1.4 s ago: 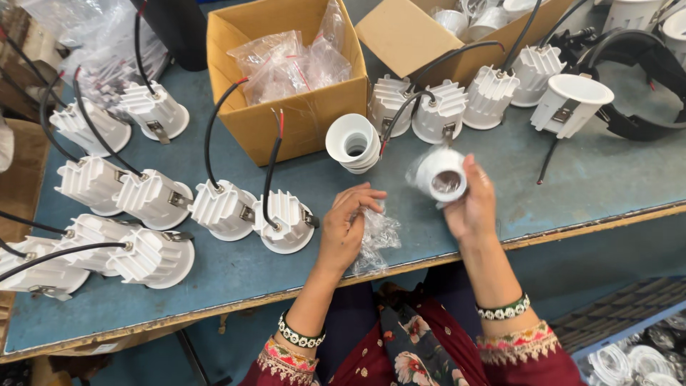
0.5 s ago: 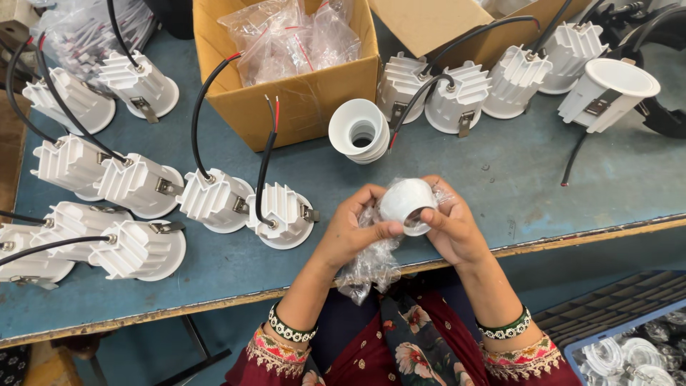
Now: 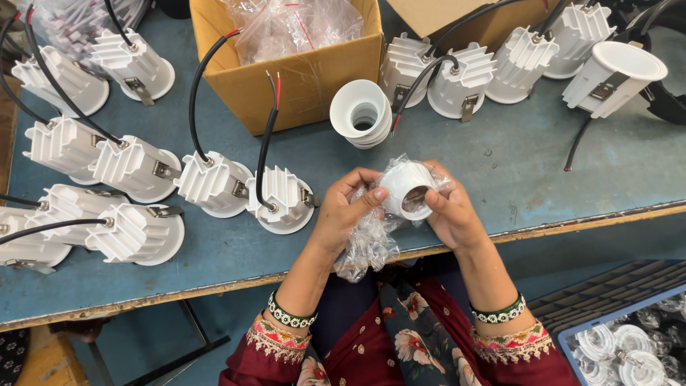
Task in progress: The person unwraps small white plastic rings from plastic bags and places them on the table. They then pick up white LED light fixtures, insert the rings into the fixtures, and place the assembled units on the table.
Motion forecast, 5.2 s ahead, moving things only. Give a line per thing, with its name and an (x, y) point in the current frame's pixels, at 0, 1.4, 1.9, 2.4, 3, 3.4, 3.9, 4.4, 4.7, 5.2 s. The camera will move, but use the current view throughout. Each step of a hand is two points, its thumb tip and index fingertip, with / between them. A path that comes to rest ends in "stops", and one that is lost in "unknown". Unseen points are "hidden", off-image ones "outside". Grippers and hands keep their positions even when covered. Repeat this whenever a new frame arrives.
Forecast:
white plastic ring: (408, 190) (410, 183) (407, 196) (397, 182) (406, 186) (408, 189) (415, 174) (429, 151) (439, 162) (439, 162)
bunch of crumpled clear plastic bags: (367, 244) (369, 241) (365, 244) (371, 242) (374, 229) (371, 231) (370, 231) (376, 227) (378, 227) (343, 294)
clear plastic wrapper: (406, 178) (404, 173) (402, 194) (395, 191) (384, 183) (377, 187) (381, 181) (397, 205) hidden hidden
left hand: (382, 189)/(385, 183) (393, 202)/(385, 163) (396, 209)/(382, 190) (389, 195)/(374, 192) (374, 181)/(365, 176) (371, 182)/(366, 178) (368, 183)/(364, 175) (367, 190)/(378, 179) (365, 190)/(377, 183) (325, 289)/(337, 260)
right hand: (431, 192)/(409, 167) (414, 209)/(428, 192) (432, 204)/(411, 171) (406, 187)/(418, 189) (414, 192)/(422, 171) (396, 213)/(400, 155) (428, 147)/(412, 152) (449, 127)/(445, 117) (382, 251)/(394, 203) (332, 321)/(338, 293)

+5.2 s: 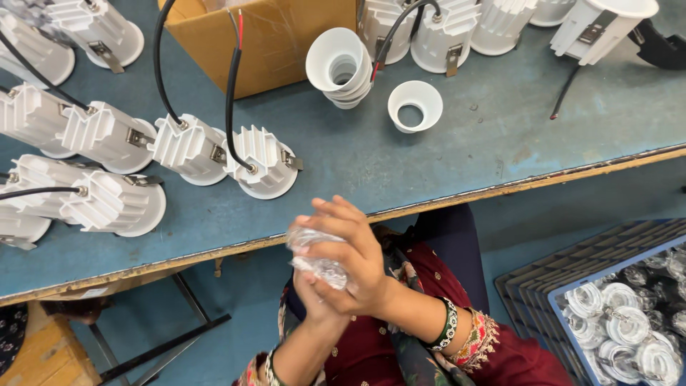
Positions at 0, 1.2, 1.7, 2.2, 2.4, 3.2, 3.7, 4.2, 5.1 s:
bunch of crumpled clear plastic bags: (318, 255) (280, 298) outside hidden hidden hidden hidden hidden hidden
white LED light fixture: (502, 24) (502, 24) (502, 24) (502, 24) (502, 24) (502, 24) (502, 24) (502, 24) (491, 13)
left hand: (302, 255)/(314, 226) (284, 302)/(274, 274) outside (59, 171)/outside (248, 267)/(227, 243) (326, 333)/(324, 309) (252, 304)/(260, 280) (337, 244)/(335, 232) (374, 210)/(375, 204)
right hand: (305, 278)/(310, 250) (281, 345)/(259, 291) (286, 235)/(280, 206) (267, 257)/(266, 235) (255, 253)/(253, 232) (259, 271)/(255, 247) (255, 275)/(247, 248) (430, 153)/(420, 150) (486, 35)/outside

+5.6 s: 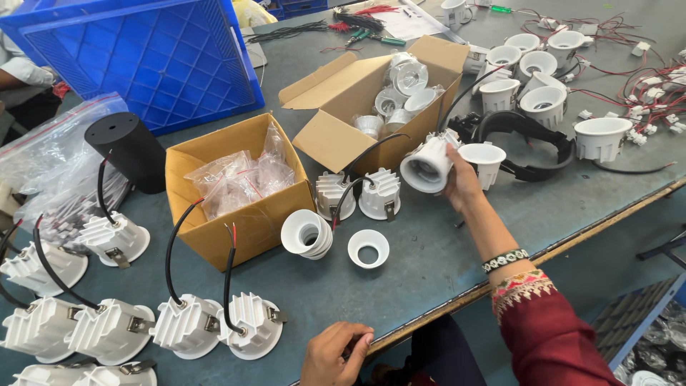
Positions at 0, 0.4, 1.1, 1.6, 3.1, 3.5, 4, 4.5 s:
white plastic ring: (368, 249) (368, 249) (368, 249) (370, 263) (417, 278) stops
white LED light fixture: (431, 163) (434, 163) (516, 271) (471, 286) (417, 277) stops
left hand: (369, 335)/(366, 330) (369, 335)/(367, 331) (369, 305)/(353, 277) (382, 287)/(363, 235) (440, 308)/(414, 250) (442, 304)/(401, 251) (445, 298)/(398, 251) (445, 300)/(408, 250)
right hand: (451, 148)/(436, 149) (458, 144)/(441, 146) (534, 251)/(486, 233) (510, 275)/(477, 255) (448, 263)/(410, 253) (451, 264)/(409, 253) stops

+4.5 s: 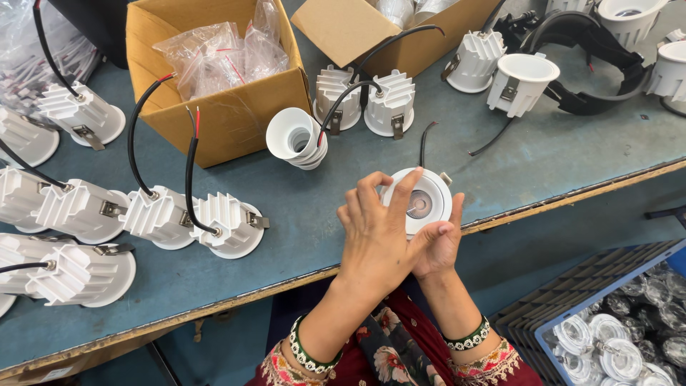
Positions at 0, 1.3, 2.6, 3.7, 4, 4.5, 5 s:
white plastic ring: (418, 202) (376, 205) (357, 217) (358, 215) (363, 215) (359, 214) (357, 211)
white LED light fixture: (418, 202) (376, 206) (358, 218) (359, 216) (364, 216) (360, 215) (357, 212)
left hand: (449, 229)/(416, 170) (361, 192)/(359, 172) (339, 202)/(335, 198) (371, 259)/(366, 249) (366, 259)/(359, 247) (367, 358)/(384, 328) (329, 211)/(330, 201)
right hand: (464, 196)/(417, 176) (412, 174)/(373, 178) (377, 237)/(374, 219) (369, 240)/(370, 196) (372, 243)/(374, 196) (370, 241)/(370, 196) (366, 237)/(371, 213)

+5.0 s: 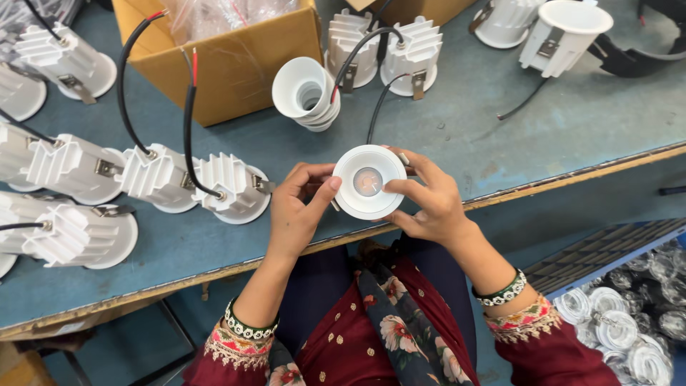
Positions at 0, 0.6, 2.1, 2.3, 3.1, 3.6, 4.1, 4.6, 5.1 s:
white plastic ring: (369, 181) (361, 180) (362, 188) (365, 187) (358, 191) (368, 186) (522, 123) (571, 44) outside
white LED light fixture: (369, 182) (362, 183) (362, 187) (363, 187) (359, 191) (368, 187) (520, 129) (568, 53) (608, 6)
left hand: (338, 181)/(339, 169) (343, 172)/(333, 170) (346, 166)/(336, 165) (341, 170)/(334, 166) (342, 169)/(333, 170) (292, 167)/(312, 170) (336, 187)/(329, 179) (341, 185)/(336, 178) (338, 182)/(336, 178)
right hand: (377, 210)/(385, 185) (377, 211)/(380, 193) (379, 211)/(380, 181) (380, 213)/(382, 184) (372, 221)/(375, 197) (377, 213)/(382, 189) (490, 146)/(516, 144) (532, 81)/(567, 71) (532, 31)/outside

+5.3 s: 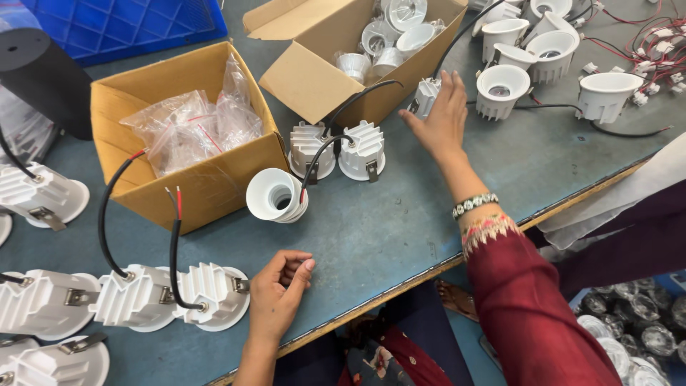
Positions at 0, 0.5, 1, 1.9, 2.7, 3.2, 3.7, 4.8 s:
white LED light fixture: (428, 100) (468, 125) (389, 235) (343, 292) (363, 259) (364, 258) (372, 256) (376, 266)
white plastic ring: (273, 194) (273, 194) (273, 194) (273, 194) (276, 193) (267, 192) (329, 284) (362, 274)
left hand: (312, 262)/(310, 258) (313, 264)/(311, 262) (343, 306)/(308, 248) (352, 340)/(326, 248) (293, 225)/(247, 194) (286, 211)/(248, 176) (303, 299)/(318, 262) (372, 308)/(353, 253)
right hand: (404, 115)/(446, 74) (507, 125)/(463, 108) (422, 207)/(379, 207) (333, 325)/(342, 245) (351, 285)/(373, 227) (359, 282)/(370, 226) (365, 283)/(377, 225) (366, 289)/(376, 235)

